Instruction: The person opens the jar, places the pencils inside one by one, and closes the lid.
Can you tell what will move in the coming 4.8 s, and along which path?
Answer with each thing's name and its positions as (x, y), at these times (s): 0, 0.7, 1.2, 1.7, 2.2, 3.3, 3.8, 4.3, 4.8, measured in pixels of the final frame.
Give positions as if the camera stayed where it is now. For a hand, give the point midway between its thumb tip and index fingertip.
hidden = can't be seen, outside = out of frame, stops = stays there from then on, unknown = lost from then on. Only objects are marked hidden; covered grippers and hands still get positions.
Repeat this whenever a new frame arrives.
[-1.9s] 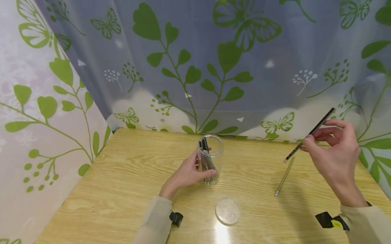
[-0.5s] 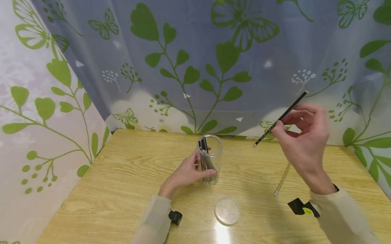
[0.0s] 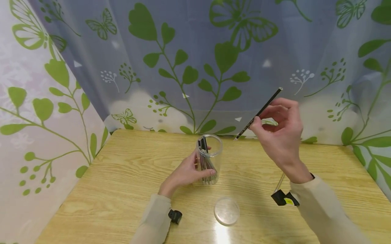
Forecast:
black pencil: (258, 114) (234, 118) (219, 133) (216, 141) (212, 154) (210, 160) (210, 161) hidden hidden
right hand: (260, 113) (235, 116) (221, 120) (217, 124) (210, 137) (208, 143) (210, 144) (223, 141) (245, 143)

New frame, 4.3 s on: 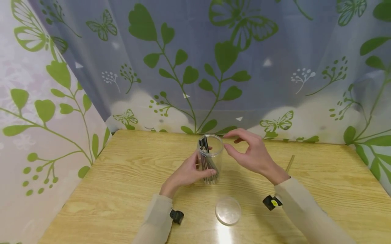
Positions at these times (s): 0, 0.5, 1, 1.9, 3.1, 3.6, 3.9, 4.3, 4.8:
yellow pencil: (285, 174) (285, 174) (285, 174) (285, 174) (293, 174) (289, 171) (289, 167) (292, 162) (295, 161)
right hand: (224, 141) (246, 143) (266, 147) (283, 161) (282, 160) (282, 153) (283, 152) (287, 149) (292, 149)

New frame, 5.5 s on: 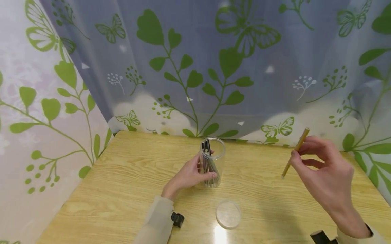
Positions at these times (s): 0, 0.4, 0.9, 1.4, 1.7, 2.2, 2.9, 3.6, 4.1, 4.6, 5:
yellow pencil: (295, 153) (289, 143) (285, 136) (271, 126) (261, 124) (245, 125) (231, 133) (222, 143) (220, 144) (219, 143) (216, 154)
right hand: (294, 147) (289, 138) (287, 131) (273, 122) (261, 120) (245, 121) (233, 127) (224, 134) (220, 136) (219, 131) (216, 137)

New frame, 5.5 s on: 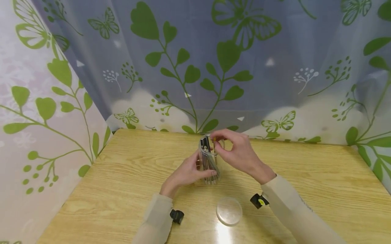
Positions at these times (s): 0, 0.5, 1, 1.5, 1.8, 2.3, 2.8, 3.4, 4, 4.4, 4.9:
round translucent jar lid: (229, 211) (229, 211) (229, 211) (229, 211) (229, 211) (229, 211) (230, 210) (233, 206) (244, 194) (254, 173) (252, 154)
right hand: (212, 140) (212, 143) (222, 146) (233, 149) (235, 165) (231, 195) (229, 209) (233, 207) (245, 193) (253, 175) (254, 158)

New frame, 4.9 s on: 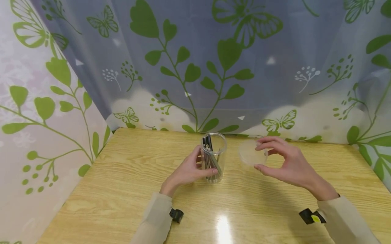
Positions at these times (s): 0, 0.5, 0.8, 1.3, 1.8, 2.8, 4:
round translucent jar lid: (253, 153) (240, 141) (231, 138) (216, 140) (215, 142) stops
right hand: (254, 157) (243, 147) (233, 144) (220, 144) stops

